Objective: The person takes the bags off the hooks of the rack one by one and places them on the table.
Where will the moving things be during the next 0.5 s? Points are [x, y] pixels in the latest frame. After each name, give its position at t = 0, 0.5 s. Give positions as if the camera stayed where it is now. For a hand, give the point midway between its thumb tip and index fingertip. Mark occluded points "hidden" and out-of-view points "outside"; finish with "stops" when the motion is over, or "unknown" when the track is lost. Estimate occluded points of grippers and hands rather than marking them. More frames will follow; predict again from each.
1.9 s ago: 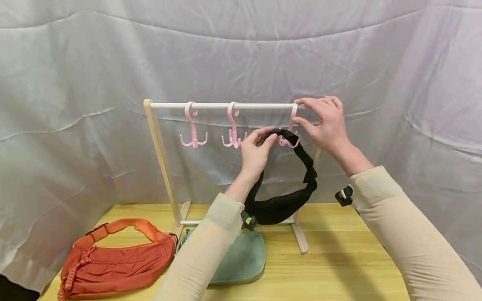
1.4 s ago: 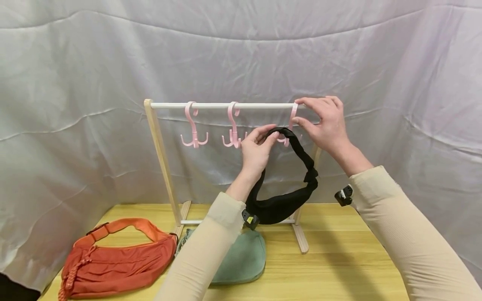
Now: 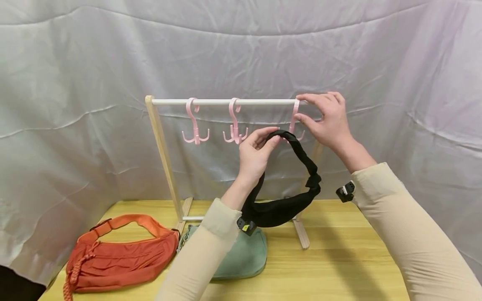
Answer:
left hand: [280, 133] [272, 141]

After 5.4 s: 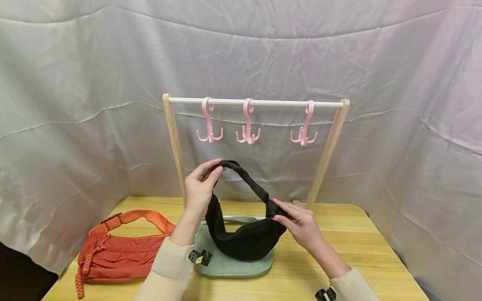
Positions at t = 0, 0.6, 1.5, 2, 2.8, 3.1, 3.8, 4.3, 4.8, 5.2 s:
black shoulder bag: [247, 241] [251, 243] [255, 244] [260, 247] [263, 246] [264, 246] [268, 247] [275, 251] [286, 254] [295, 258]
left hand: [223, 164] [217, 170] [220, 187] [216, 190] [216, 199] [216, 200] [219, 204] [229, 207] [243, 209] [253, 211]
right hand: [276, 210] [281, 209] [288, 206] [292, 204] [303, 200] [307, 200] [314, 204] [323, 208] [333, 213] [342, 217]

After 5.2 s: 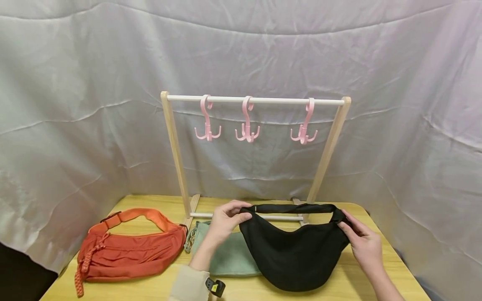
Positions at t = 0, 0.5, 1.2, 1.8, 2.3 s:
black shoulder bag: [295, 258] [309, 260] [326, 263] [334, 267] [337, 273]
left hand: [252, 210] [266, 212] [283, 215] [289, 224] [289, 231]
right hand: [343, 217] [355, 220] [366, 222] [369, 230] [367, 238]

